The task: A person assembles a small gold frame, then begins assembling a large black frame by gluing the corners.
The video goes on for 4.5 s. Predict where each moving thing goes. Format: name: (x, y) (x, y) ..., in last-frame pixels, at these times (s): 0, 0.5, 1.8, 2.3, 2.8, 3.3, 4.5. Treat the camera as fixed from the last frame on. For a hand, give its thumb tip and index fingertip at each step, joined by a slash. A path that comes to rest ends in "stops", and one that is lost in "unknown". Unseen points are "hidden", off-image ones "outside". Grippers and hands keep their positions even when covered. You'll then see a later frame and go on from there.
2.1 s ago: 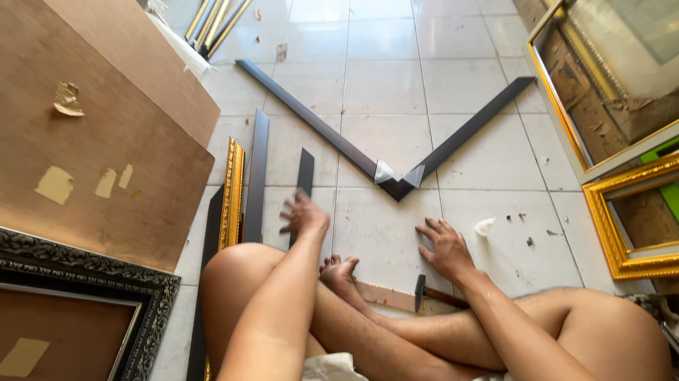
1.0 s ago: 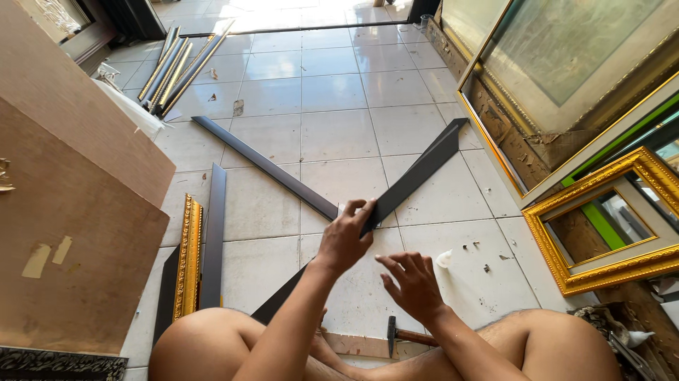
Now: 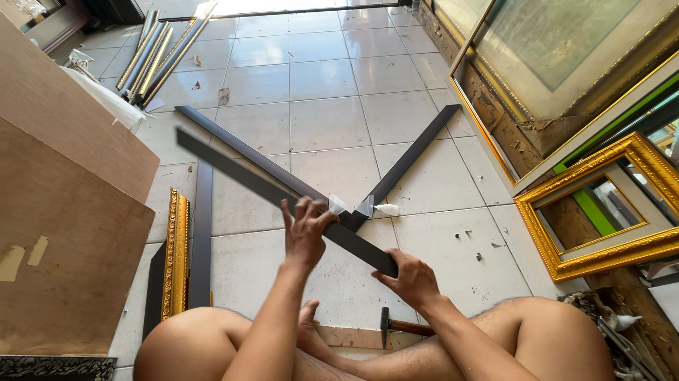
black mitred moulding strip: (292, 204) (295, 237) (296, 221) stops
small white glue bottle: (388, 210) (388, 211) (438, 228) stops
left hand: (310, 237)/(336, 221) (316, 252)/(294, 253) (360, 244)/(356, 219) (360, 246)/(351, 224) (341, 231)/(342, 228) (336, 223)/(337, 223) (335, 222)/(338, 224)
right hand: (378, 273)/(384, 256) (385, 215)/(388, 198) (362, 229)/(359, 211) (360, 227)/(358, 209) (390, 221)/(390, 244) (382, 189)/(388, 191) (381, 218)/(395, 183)

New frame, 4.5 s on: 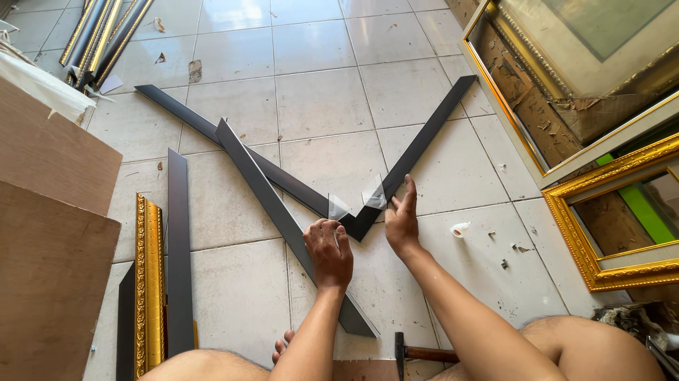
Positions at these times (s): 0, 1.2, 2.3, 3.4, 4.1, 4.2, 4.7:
left hand: (338, 228)/(341, 227) (338, 227)/(342, 227) (335, 228)/(340, 227) (337, 228)/(342, 226) (327, 178)/(336, 193) (347, 222)/(339, 226) (348, 261)/(338, 265)
right hand: (390, 219)/(407, 177) (400, 160)/(409, 148) (359, 243)/(357, 227) (390, 200)/(389, 184) (341, 320)/(348, 279) (343, 311)/(347, 278) (358, 250)/(372, 228)

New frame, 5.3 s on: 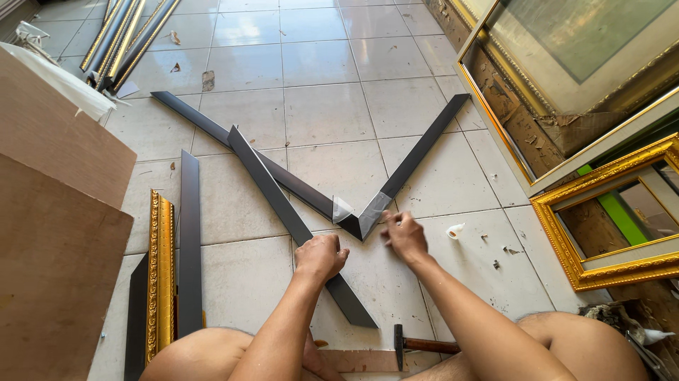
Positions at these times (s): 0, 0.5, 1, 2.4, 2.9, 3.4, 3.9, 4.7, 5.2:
black mitred moulding strip: (299, 231) (299, 230) (299, 231) (322, 194) (336, 210) (401, 203) (426, 195) (426, 186) (434, 193)
left hand: (344, 251)/(337, 254) (345, 250)/(337, 251) (345, 250)/(337, 248) (330, 219)/(320, 202) (281, 239)/(287, 214) (379, 239)/(365, 218) (391, 261)/(383, 248) (368, 265)/(365, 238) (376, 276)/(363, 240)
right hand: (384, 209)/(389, 220) (403, 190)/(407, 186) (387, 200)/(387, 196) (348, 250)/(331, 246) (470, 179)/(454, 185) (375, 256)/(364, 259) (405, 239)/(387, 252) (388, 265)/(401, 257) (404, 231)/(409, 228)

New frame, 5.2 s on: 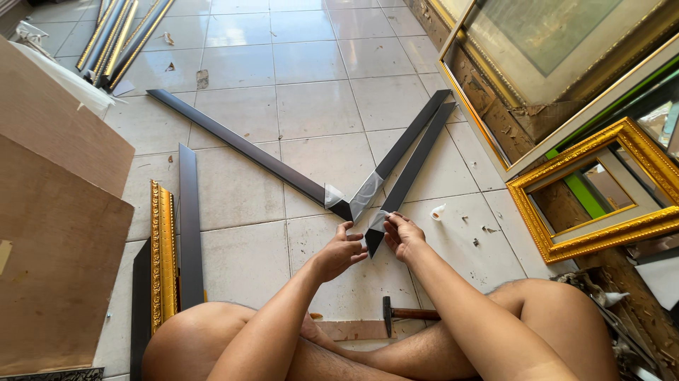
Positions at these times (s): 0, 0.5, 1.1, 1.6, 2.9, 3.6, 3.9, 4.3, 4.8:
black mitred moulding strip: (412, 175) (405, 180) (405, 180) (405, 180) (427, 162) (427, 166) (425, 163) (428, 163) (421, 168)
black mitred moulding strip: (190, 235) (190, 235) (184, 226) (210, 180) (266, 180) (280, 177) (280, 174) (273, 174) (266, 177)
left hand: (362, 253)/(350, 223) (241, 203)/(241, 191) (202, 258)/(175, 247) (222, 163)/(196, 171) (363, 269)/(365, 244) (374, 253)/(373, 254) (372, 249)/(367, 247) (345, 235)/(341, 238) (330, 232)/(328, 234)
right hand: (388, 215)/(394, 213) (258, 237)/(250, 242) (197, 278)/(206, 264) (256, 220)/(244, 238) (377, 244)/(372, 254) (379, 234)/(366, 244) (379, 235)/(369, 244) (366, 255)/(366, 234) (365, 258)/(363, 239)

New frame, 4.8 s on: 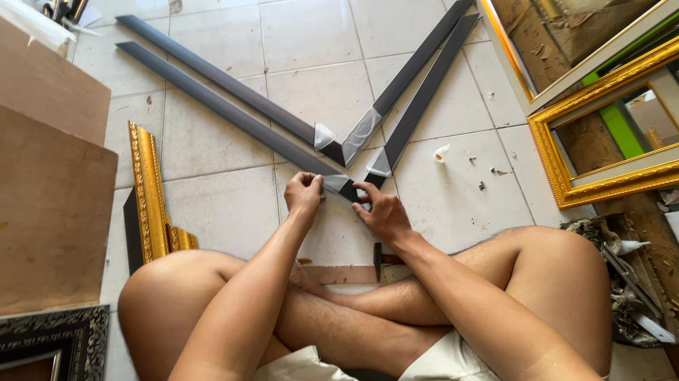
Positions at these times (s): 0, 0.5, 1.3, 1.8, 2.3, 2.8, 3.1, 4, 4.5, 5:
black mitred moulding strip: (419, 101) (411, 112) (421, 102) (421, 99) (432, 97) stops
black mitred moulding strip: (236, 116) (224, 134) (227, 124) (238, 118) (240, 66) (240, 66) (240, 66) (240, 66) (240, 66) hidden
large cream frame with gold trim: (562, 26) (562, 26) (562, 26) (562, 26) (562, 26) outside outside outside outside outside
left hand: (320, 177)/(319, 179) (342, 190)/(339, 179) (351, 213)/(355, 186) (349, 209)/(346, 179) (352, 197)/(351, 167) (485, 124)/(479, 105) (490, 129)/(488, 118) (473, 134)/(469, 124) (670, 95)/(641, 113) outside
right hand: (355, 204)/(353, 184) (357, 198)/(364, 192) (366, 205)/(363, 178) (378, 201)/(377, 189) (397, 164)/(393, 173) outside outside unknown

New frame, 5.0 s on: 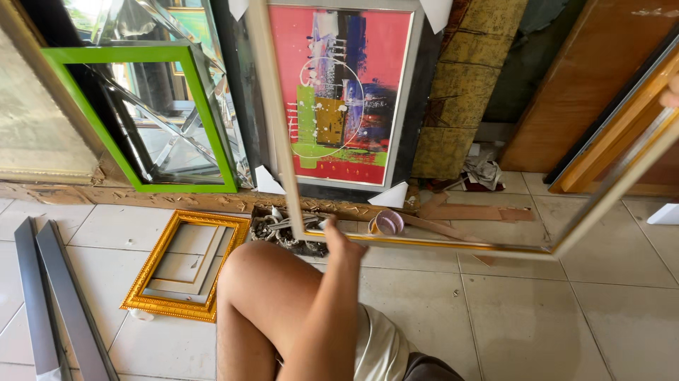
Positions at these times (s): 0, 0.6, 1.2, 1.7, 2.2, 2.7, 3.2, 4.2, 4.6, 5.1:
large cream frame with gold trim: (446, 90) (492, 100) (495, 101) (486, 101) (491, 111) (500, 96) (484, 91) (479, 91) (478, 94) (473, 96)
framed red abstract painting: (334, 97) (334, 97) (334, 97) (334, 97) (334, 97) (334, 97) (343, 110) (365, 90) stops
brown tape roll: (388, 223) (388, 223) (388, 223) (388, 223) (388, 223) (388, 223) (388, 223) (388, 223) (383, 221) (593, 217)
tan tape roll: (377, 226) (377, 226) (377, 226) (377, 226) (377, 226) (377, 226) (377, 226) (377, 226) (407, 222) (553, 188)
left hand: (336, 209)/(345, 220) (377, 251)/(367, 238) (364, 233)/(364, 236) (361, 231)/(359, 246) (350, 243)/(328, 250) (364, 174)/(358, 177) (352, 174)/(345, 176) stops
right hand: outside (669, 96)/(669, 101) (639, 94)/(655, 93) (647, 78)/(655, 87) (675, 78)/(664, 117) (656, 98)/outside (391, 139)/(405, 145) (412, 118)/(429, 122) (371, 237)/(369, 234) (474, 228)/(476, 225)

